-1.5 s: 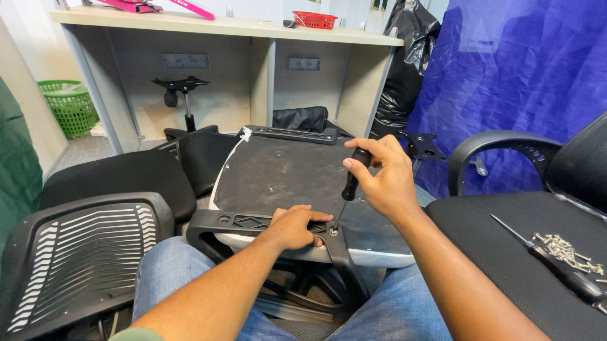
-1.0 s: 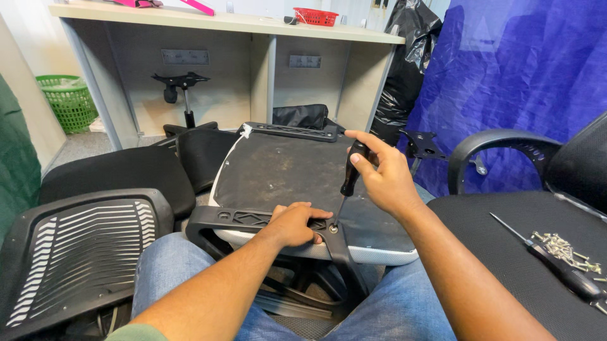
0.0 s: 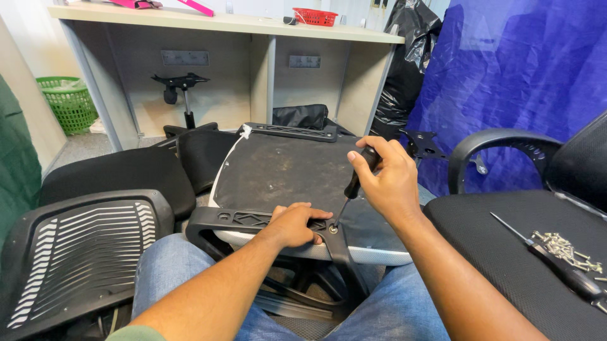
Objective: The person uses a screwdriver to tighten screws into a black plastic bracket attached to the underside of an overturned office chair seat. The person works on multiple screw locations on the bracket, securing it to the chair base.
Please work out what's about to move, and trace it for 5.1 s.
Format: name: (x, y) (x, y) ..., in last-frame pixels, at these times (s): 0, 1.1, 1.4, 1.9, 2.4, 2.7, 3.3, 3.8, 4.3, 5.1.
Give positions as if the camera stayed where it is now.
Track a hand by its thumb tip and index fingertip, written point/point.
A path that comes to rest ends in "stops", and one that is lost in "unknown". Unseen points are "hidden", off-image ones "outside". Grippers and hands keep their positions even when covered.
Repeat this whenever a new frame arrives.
right hand: (354, 154)/(361, 141) (361, 157)/(359, 134) (348, 159)/(356, 148) (351, 158)/(348, 140) (356, 155)/(354, 132) (345, 159)/(351, 141) (346, 158)/(345, 138) (352, 160)/(347, 137) (359, 158)/(351, 138) (362, 151)/(352, 136)

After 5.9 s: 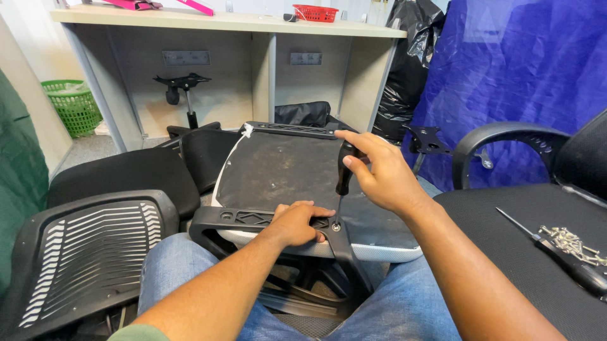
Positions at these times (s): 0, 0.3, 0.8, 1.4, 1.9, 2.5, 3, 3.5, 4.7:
black-handled screwdriver: (343, 183) (349, 184) (348, 182) (349, 184) (357, 183) (351, 185) stops
right hand: (346, 160)/(339, 133) (340, 156)/(350, 139) (349, 159)/(346, 136) (356, 160)/(346, 134) (364, 154)/(361, 139) (347, 159)/(352, 145) (357, 155)/(353, 132) (355, 155)/(354, 130) (349, 160)/(349, 142)

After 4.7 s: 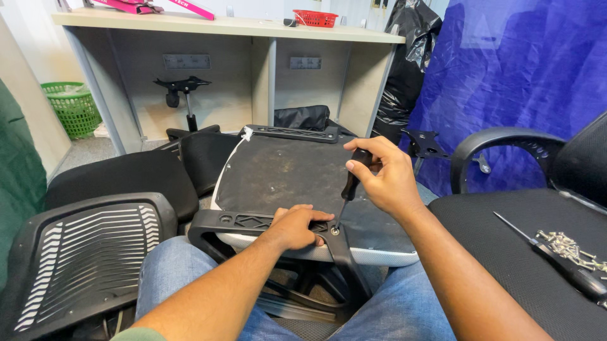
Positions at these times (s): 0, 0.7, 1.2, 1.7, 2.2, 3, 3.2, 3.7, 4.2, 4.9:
black-handled screwdriver: (350, 188) (345, 187) (345, 188) (352, 188) (357, 187) (352, 189) (356, 192) (382, 200) (478, 225) (540, 231)
right hand: (349, 164)/(349, 146) (346, 170)/(341, 140) (346, 164)/(343, 137) (347, 168)/(352, 144) (358, 166)/(360, 142) (355, 169)/(355, 141) (351, 170)/(361, 148) (392, 191)/(406, 179) (493, 234)/(506, 233) (533, 254)/(548, 255)

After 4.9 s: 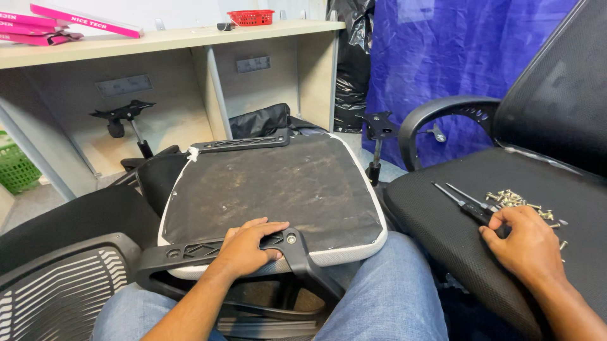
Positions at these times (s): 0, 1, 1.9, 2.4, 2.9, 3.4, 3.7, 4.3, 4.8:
black-handled screwdriver: (474, 211) (492, 231) stops
black-handled screwdriver: (489, 207) (519, 200) (308, 187) (295, 197) (293, 200) (289, 208) (289, 207) (286, 203) (289, 202)
left hand: (280, 258)/(286, 225) (279, 260)/(286, 226) (280, 235)/(282, 223) (286, 239)/(286, 237) (288, 238)/(287, 238) (283, 240)/(287, 238) stops
right hand: (483, 229)/(497, 227) (535, 207)/(555, 197) (326, 166)/(323, 132) (305, 181)/(296, 148) (303, 184)/(292, 150) (299, 197)/(284, 163) (296, 197)/(284, 162) (292, 189)/(278, 158) (286, 189)/(286, 153)

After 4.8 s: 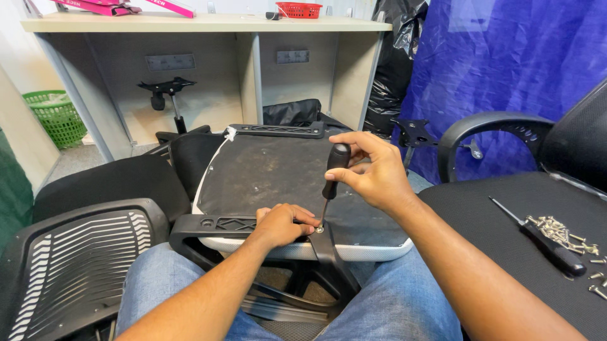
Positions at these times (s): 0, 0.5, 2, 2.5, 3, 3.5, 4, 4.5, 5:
left hand: (313, 231)/(318, 226) (339, 199)/(333, 179) (334, 194)/(332, 179) (332, 196)/(329, 179) (338, 186)/(333, 165) (334, 187)/(334, 173) (327, 187)/(328, 168) (329, 198)/(324, 182) (328, 197)/(324, 183)
right hand: (329, 174)/(333, 140) (326, 164)/(349, 139) (337, 166)/(327, 141) (335, 168)/(327, 142) (323, 165)/(339, 143) (316, 165)/(343, 146) (319, 162)/(331, 139) (325, 164)/(319, 132) (323, 165)/(317, 134)

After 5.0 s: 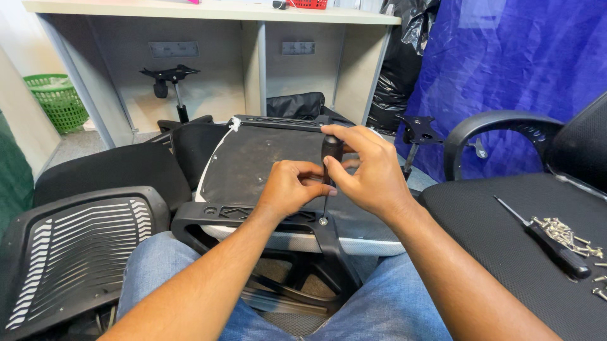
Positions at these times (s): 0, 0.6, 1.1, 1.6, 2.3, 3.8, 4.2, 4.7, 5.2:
left hand: (332, 191)/(329, 177) (334, 191)/(330, 176) (334, 191)/(332, 177) (333, 190)/(331, 175) (329, 200)/(330, 184) (321, 220)/(322, 216) stops
right hand: (329, 158)/(324, 126) (333, 156)/(330, 125) (335, 156)/(333, 125) (335, 156)/(334, 126) (327, 159)/(329, 130) (329, 148)/(333, 135) (324, 158)/(308, 123) (316, 163)/(305, 136) (314, 161)/(319, 137)

